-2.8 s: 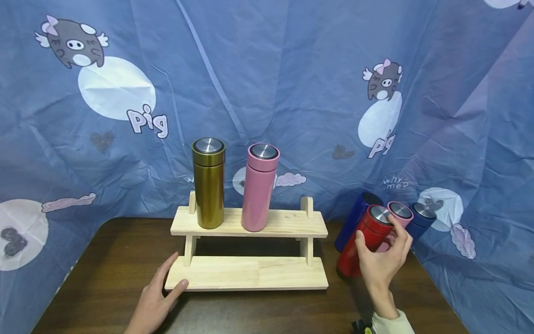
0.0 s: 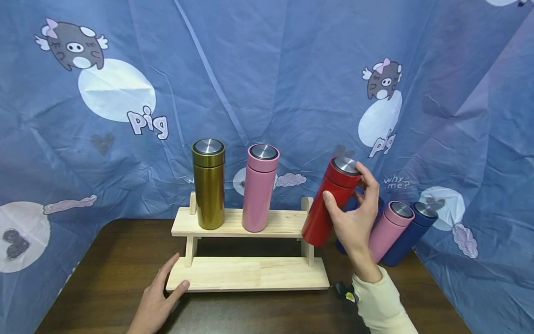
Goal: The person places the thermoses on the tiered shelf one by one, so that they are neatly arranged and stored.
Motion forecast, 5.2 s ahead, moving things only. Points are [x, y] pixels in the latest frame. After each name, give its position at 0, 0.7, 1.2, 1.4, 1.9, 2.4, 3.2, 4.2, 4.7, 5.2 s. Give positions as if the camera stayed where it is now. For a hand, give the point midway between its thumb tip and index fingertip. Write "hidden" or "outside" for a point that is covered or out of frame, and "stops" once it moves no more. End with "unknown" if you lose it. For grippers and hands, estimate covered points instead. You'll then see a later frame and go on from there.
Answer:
red thermos: [330, 201] [311, 193] [305, 191] stops
right hand: [335, 177] [313, 170] [306, 168] [306, 168] [307, 169] [306, 170] [308, 170] [333, 196] [359, 210] [383, 216]

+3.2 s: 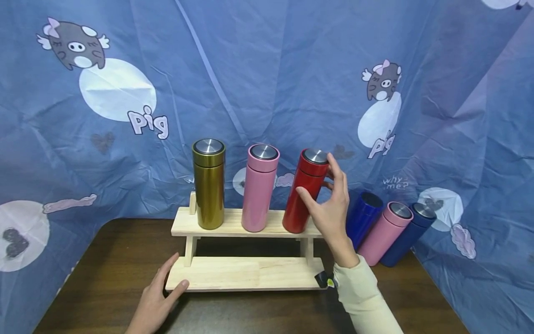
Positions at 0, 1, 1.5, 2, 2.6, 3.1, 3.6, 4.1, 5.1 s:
right hand: [308, 171] [333, 196] [359, 210] [382, 216] [407, 218] [420, 215] [415, 217] [411, 217] [409, 217]

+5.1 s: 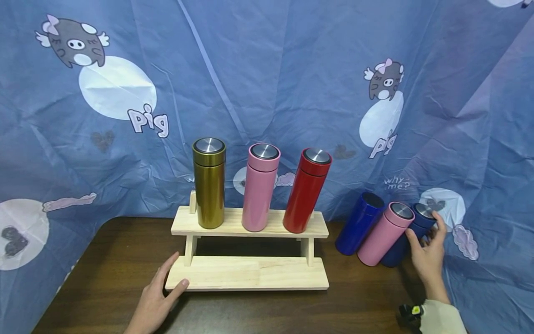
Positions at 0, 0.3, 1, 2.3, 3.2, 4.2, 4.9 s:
navy thermos with silver top: [411, 235] [410, 235] [419, 243] [413, 246] [360, 247] [306, 244] [284, 243]
right hand: [410, 218] [410, 218] [425, 227] [424, 232] [368, 231] [311, 225] [286, 224]

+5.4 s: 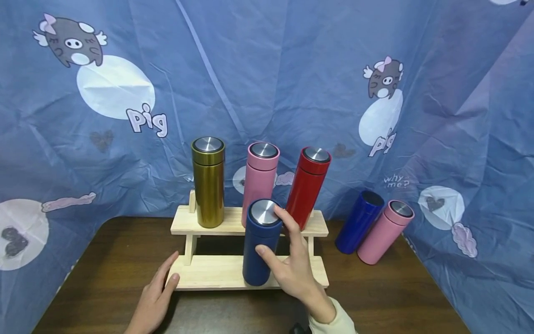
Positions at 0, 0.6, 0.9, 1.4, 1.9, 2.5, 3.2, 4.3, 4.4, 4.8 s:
navy thermos with silver top: [261, 241] [238, 240] [230, 237] [218, 237] [212, 240] stops
right hand: [263, 224] [238, 221] [231, 218] [219, 220] [212, 224] [211, 219] [214, 217] [245, 215] [251, 215] [273, 213]

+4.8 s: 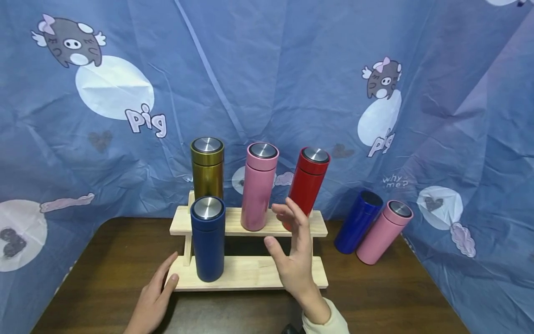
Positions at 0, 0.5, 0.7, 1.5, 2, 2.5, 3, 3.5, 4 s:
right hand: [272, 213] [301, 212] [309, 213] [351, 205] [383, 202] [398, 202] [394, 204] [389, 206] [386, 210]

